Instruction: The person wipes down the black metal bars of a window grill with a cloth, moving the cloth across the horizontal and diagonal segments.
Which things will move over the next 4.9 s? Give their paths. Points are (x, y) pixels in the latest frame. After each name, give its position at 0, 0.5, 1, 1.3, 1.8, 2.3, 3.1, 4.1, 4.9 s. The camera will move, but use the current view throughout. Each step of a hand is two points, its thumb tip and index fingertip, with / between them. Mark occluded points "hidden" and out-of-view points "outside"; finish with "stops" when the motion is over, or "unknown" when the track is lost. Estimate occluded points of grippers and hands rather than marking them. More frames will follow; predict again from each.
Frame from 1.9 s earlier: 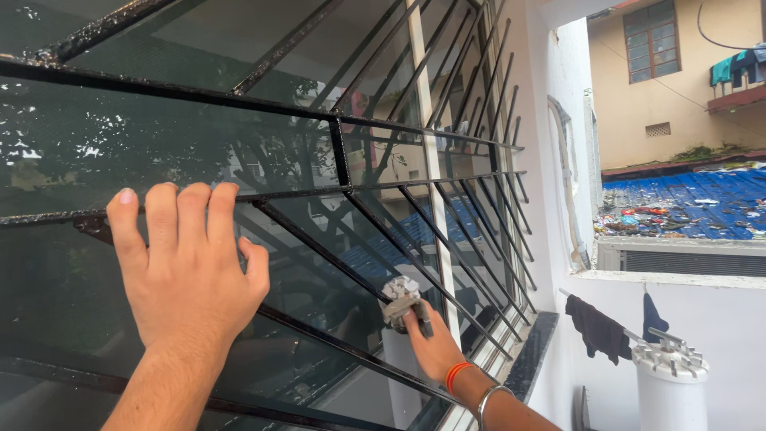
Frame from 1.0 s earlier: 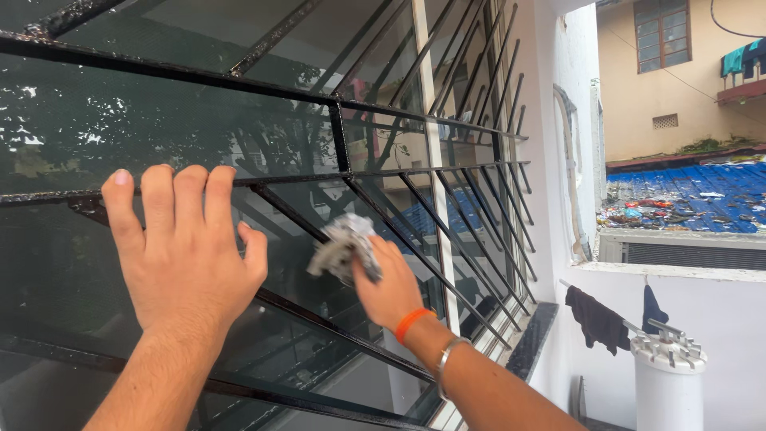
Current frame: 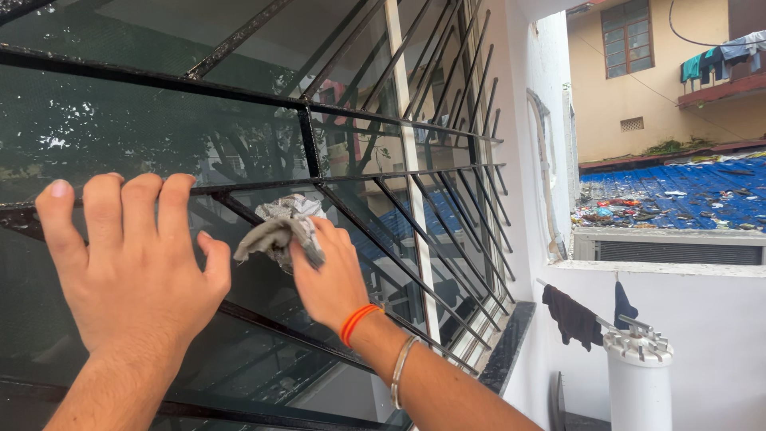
grey and white cloth: (283, 231) (388, 299) (357, 281) (290, 236) (374, 279) (366, 270) (395, 303) (372, 295) (267, 242)
left hand: (193, 230)/(168, 184) (195, 227)/(172, 181) (193, 231)/(166, 185) (193, 233)/(167, 185) (204, 226)/(173, 186) (202, 228)/(177, 179) (190, 225)/(160, 193) (172, 236)/(151, 201) (155, 244)/(135, 206)
right hand: (295, 240)/(292, 228) (394, 302)/(392, 308) (367, 280)/(367, 279) (303, 245)/(301, 233) (382, 283)/(383, 286) (370, 273)/(370, 272) (400, 308)/(402, 300) (381, 303)/(381, 293) (272, 257)/(273, 241)

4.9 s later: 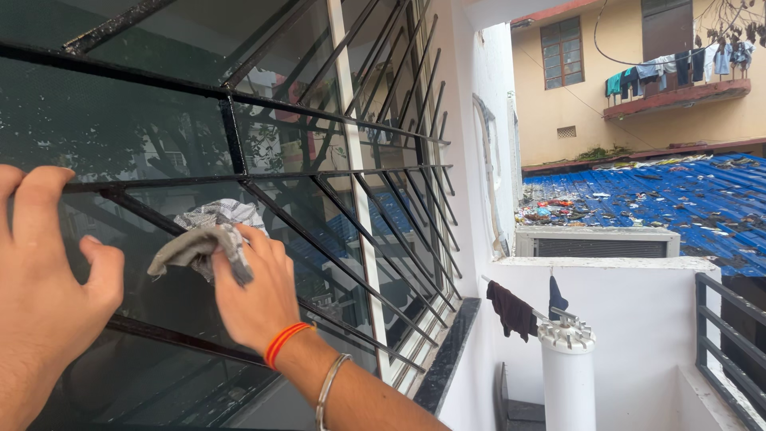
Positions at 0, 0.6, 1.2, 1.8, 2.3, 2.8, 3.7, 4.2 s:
grey and white cloth: (212, 239) (332, 298) (221, 236) (345, 301) (236, 238) (332, 297) (265, 257) (338, 298)
left hand: (81, 241)/(57, 200) (94, 234)/(70, 196) (98, 233)/(63, 187) (107, 226)/(69, 187) (102, 225)/(61, 189) (105, 226)/(67, 190) (100, 235)/(63, 185) (102, 234)/(68, 187)
right hand: (217, 254)/(218, 239) (337, 302)/(340, 294) (232, 261)/(233, 229) (349, 308)/(351, 299) (234, 261)/(252, 233) (338, 303)/(334, 303) (276, 273)/(268, 253) (343, 301)/(337, 306)

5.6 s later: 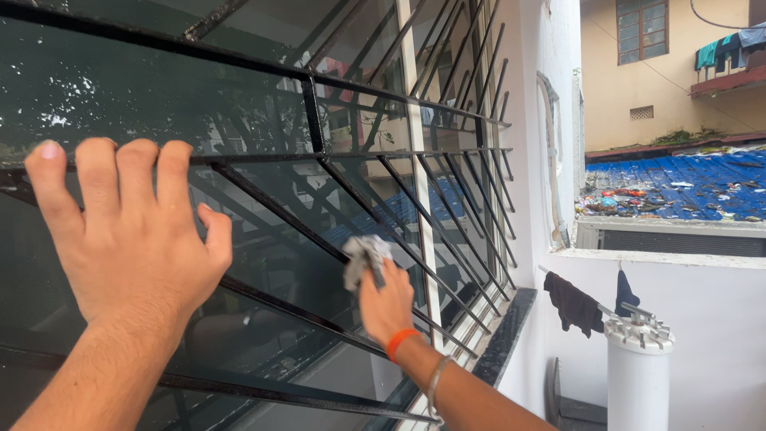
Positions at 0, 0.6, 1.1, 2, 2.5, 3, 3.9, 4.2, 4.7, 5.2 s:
grey and white cloth: (366, 260) (332, 245) (377, 272) (343, 253) (343, 253) (265, 200) (278, 196) (310, 223) (377, 270) (289, 211)
left hand: (194, 203)/(161, 170) (188, 204)/(154, 172) (181, 205)/(148, 168) (179, 207)/(142, 165) (175, 209)/(134, 161) (172, 207)/(134, 148) (178, 211)/(145, 171) (180, 212)/(150, 172) (190, 207)/(154, 171) (175, 216)/(147, 173)
right hand: (369, 267)/(366, 265) (343, 263)/(341, 238) (383, 285)/(377, 286) (354, 273)/(347, 255) (348, 270)/(345, 263) (266, 227)/(265, 194) (278, 217)/(283, 189) (318, 245)/(314, 217) (383, 279)/(380, 286) (292, 231)/(293, 207)

